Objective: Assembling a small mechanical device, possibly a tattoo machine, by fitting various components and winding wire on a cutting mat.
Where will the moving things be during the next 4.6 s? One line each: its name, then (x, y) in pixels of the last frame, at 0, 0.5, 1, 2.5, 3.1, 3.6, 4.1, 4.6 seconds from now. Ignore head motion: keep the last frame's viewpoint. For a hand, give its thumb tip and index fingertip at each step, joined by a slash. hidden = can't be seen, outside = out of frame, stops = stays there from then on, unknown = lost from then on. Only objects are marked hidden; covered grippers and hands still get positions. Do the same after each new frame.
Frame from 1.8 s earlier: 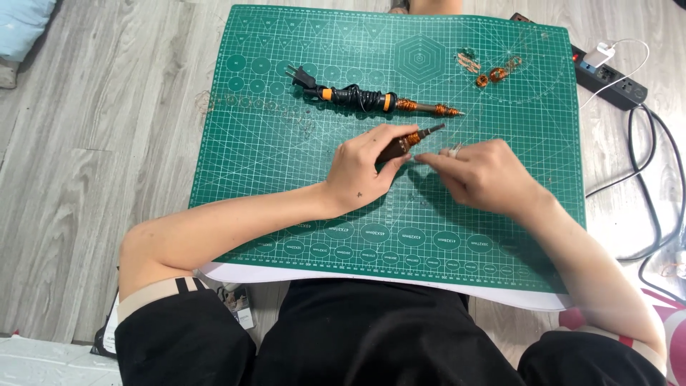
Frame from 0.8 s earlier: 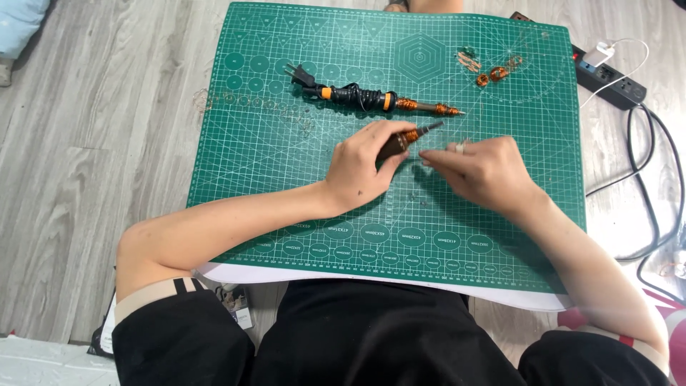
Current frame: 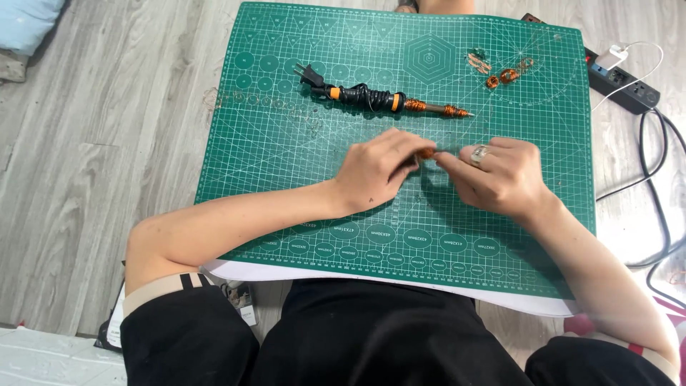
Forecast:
brown-handled screwdriver wound with copper wire: (422, 155) (432, 172) (418, 147) (422, 154) (429, 160) (424, 168) (429, 172) (428, 176)
left hand: (420, 163)/(433, 145) (425, 170)/(445, 165) (417, 157)/(426, 136) (420, 162)/(430, 144) (423, 172)/(430, 155) (423, 176)/(427, 162) (424, 179)/(425, 170) (425, 180)/(426, 173)
right hand: (452, 155)/(440, 162) (452, 153)/(452, 151) (439, 162)/(436, 164) (440, 160)/(445, 166) (440, 158)/(442, 160) (435, 165)/(441, 168) (438, 170)/(437, 169) (443, 181)/(443, 174)

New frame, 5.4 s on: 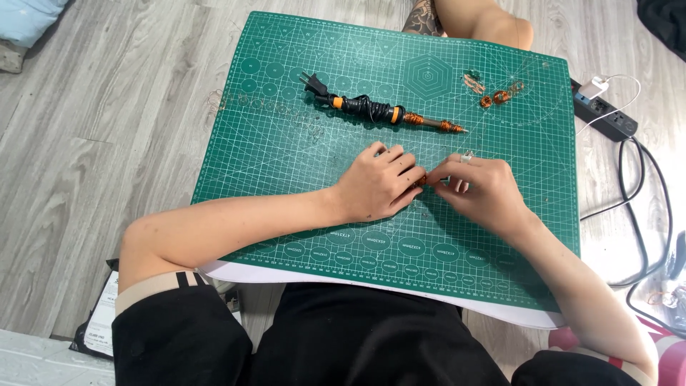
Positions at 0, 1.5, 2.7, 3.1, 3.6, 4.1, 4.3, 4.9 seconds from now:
brown-handled screwdriver wound with copper wire: (420, 181) (420, 175) (420, 178) (421, 179) (413, 154) (419, 161) stops
left hand: (421, 188)/(417, 176) (421, 183)/(416, 173) (423, 183)/(421, 172) (423, 187)/(416, 176) (420, 163)/(425, 148) (426, 174)/(430, 152) stops
right hand: (437, 184)/(428, 182) (427, 180)/(426, 186) (424, 182)/(427, 189) (432, 173)/(434, 178) (463, 158)/(446, 134) (429, 174)/(427, 154) (431, 173)/(433, 150) (429, 176)/(430, 155)

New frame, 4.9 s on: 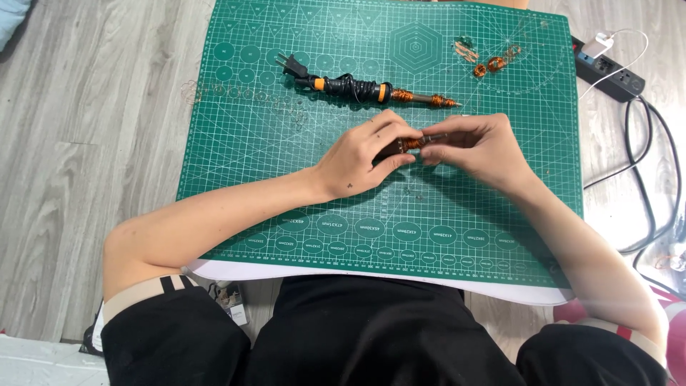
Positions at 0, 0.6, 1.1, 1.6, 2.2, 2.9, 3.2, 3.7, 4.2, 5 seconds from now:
brown-handled screwdriver wound with copper wire: (406, 144) (404, 144) (403, 149) (402, 148) (392, 132) (398, 142) (400, 147) (392, 131) (397, 147) (402, 138)
left hand: (414, 157)/(422, 137) (412, 151)/(416, 138) (411, 153)/(412, 142) (409, 152)/(412, 142) (402, 136)/(402, 124) (408, 151)/(406, 136) (408, 148)/(409, 140) (402, 132)/(403, 123) (412, 150)/(415, 144) (412, 140)/(412, 132)
right hand: (420, 158)/(420, 135) (420, 156)/(420, 125) (416, 153)/(418, 142) (426, 148)/(428, 138) (475, 119)/(460, 105) (440, 149)/(424, 121) (425, 148)/(417, 146) (442, 137)/(433, 151) (425, 139)/(431, 157) (421, 171)/(405, 176)

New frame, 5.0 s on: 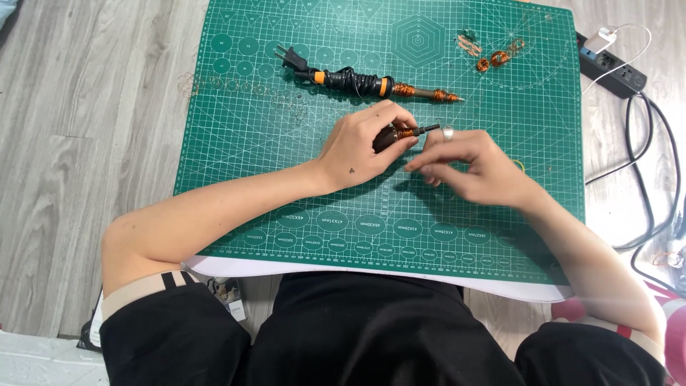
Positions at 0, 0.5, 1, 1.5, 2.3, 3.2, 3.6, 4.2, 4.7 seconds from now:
brown-handled screwdriver wound with copper wire: (404, 134) (403, 141) (404, 145) (402, 144) (405, 163) (408, 140) (409, 139) (414, 154) (420, 156)
left hand: (415, 136)/(415, 128) (415, 145)/(413, 137) (414, 146)/(411, 147) (411, 141)/(406, 144) (414, 159)/(405, 162) (410, 147)/(422, 129) (414, 149)/(429, 132) (409, 158)/(420, 150) (415, 161)/(430, 146)
right hand: (424, 168)/(407, 172) (445, 159)/(419, 148) (463, 146)/(437, 152) (512, 127)/(517, 100) (442, 138)/(427, 150) (428, 143)/(421, 142) (450, 135)/(424, 145) (437, 132)/(436, 138) (437, 129)/(431, 126)

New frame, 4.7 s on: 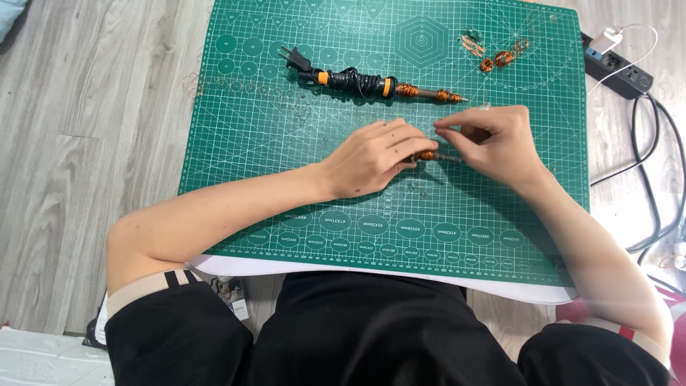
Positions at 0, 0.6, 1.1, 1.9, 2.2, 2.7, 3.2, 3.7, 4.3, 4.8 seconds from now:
brown-handled screwdriver wound with copper wire: (422, 155) (420, 147) (422, 159) (417, 132) (416, 139) (417, 146) (423, 155) (425, 160) (423, 155) (425, 163)
left hand: (418, 161)/(433, 146) (416, 156)/(432, 134) (421, 167)/(437, 149) (416, 146)/(426, 123) (412, 149)/(422, 123) (413, 152)/(421, 138) (418, 156)/(430, 145) (423, 165)/(438, 149) (415, 168)/(429, 139) (421, 173)/(436, 155)
right hand: (440, 129)/(434, 126) (453, 141)/(436, 147) (446, 131)/(433, 135) (445, 150)/(418, 156) (442, 155)/(423, 162) (444, 137)/(432, 153) (441, 132)/(436, 130) (441, 136)/(430, 144) (458, 131)/(448, 147) (450, 141)/(439, 152)

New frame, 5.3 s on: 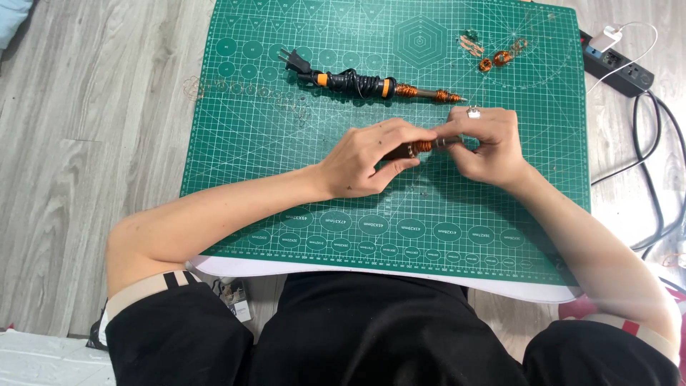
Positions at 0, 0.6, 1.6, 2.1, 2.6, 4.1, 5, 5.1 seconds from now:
brown-handled screwdriver wound with copper wire: (418, 147) (410, 122) (412, 132) stops
left hand: (417, 161)/(433, 139) (412, 138)/(422, 109) (407, 146)/(424, 120) (405, 143)/(426, 125) (402, 148)/(428, 126) (407, 132)/(435, 127) (409, 133)/(432, 135) (405, 133)/(428, 133)
right hand: (441, 134)/(429, 144) (431, 128)/(421, 132) (423, 140)/(425, 136) (427, 138)/(426, 135) (427, 139)/(425, 136) (430, 131)/(415, 136) (423, 129)/(413, 144) (423, 131)/(415, 142)

